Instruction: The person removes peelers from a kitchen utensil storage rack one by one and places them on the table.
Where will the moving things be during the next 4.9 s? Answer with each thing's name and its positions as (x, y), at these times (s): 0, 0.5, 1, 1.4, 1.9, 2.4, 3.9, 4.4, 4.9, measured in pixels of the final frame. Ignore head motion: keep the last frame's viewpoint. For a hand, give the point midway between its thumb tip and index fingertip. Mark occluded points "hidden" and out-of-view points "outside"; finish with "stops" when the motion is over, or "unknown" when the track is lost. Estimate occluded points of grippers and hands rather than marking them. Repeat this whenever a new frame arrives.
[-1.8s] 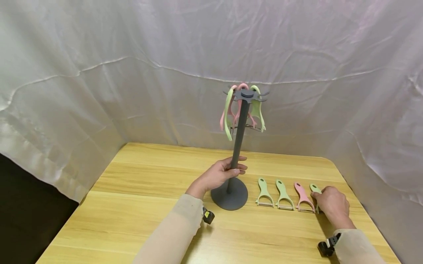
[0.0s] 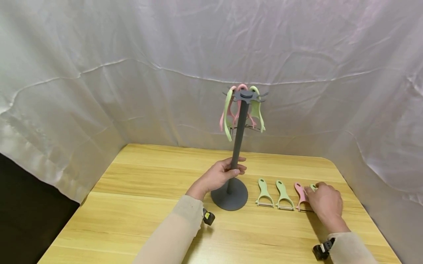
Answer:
left hand: (244, 166) (241, 166) (233, 171) (229, 175) (219, 178) (215, 175) (216, 177) (211, 161) (212, 143)
right hand: (313, 186) (293, 180) (271, 176) (251, 173) (234, 166) (231, 164) (226, 162) stops

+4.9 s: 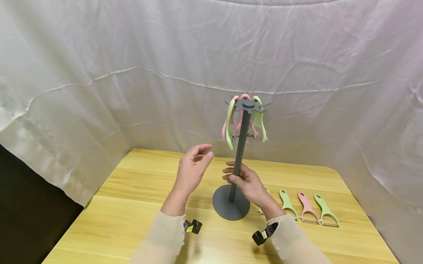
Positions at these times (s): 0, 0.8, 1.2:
left hand: (214, 150) (223, 128) (228, 122)

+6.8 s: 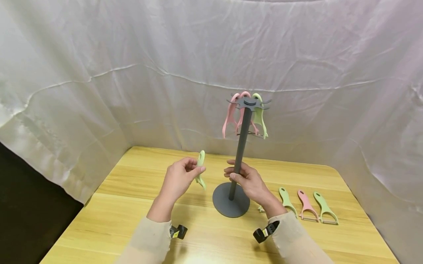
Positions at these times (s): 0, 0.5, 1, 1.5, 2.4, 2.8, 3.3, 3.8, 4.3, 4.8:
light green peeler: (200, 169) (194, 183) (195, 189) stops
left hand: (203, 166) (196, 180) (197, 186) stops

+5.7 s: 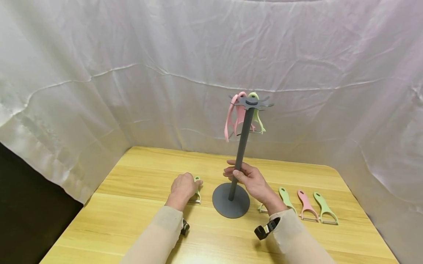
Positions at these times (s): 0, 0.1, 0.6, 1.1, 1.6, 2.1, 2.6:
left hand: (199, 186) (199, 187) (199, 186) (197, 176) (207, 156) (217, 141) (220, 130)

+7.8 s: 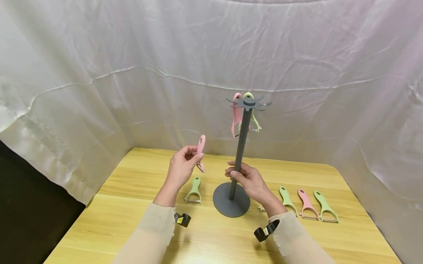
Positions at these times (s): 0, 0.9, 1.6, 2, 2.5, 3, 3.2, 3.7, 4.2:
pink peeler: (200, 153) (190, 164) (183, 172) (179, 179) (178, 184) (178, 186) stops
left hand: (203, 152) (193, 162) (184, 172) (180, 177) (179, 182) stops

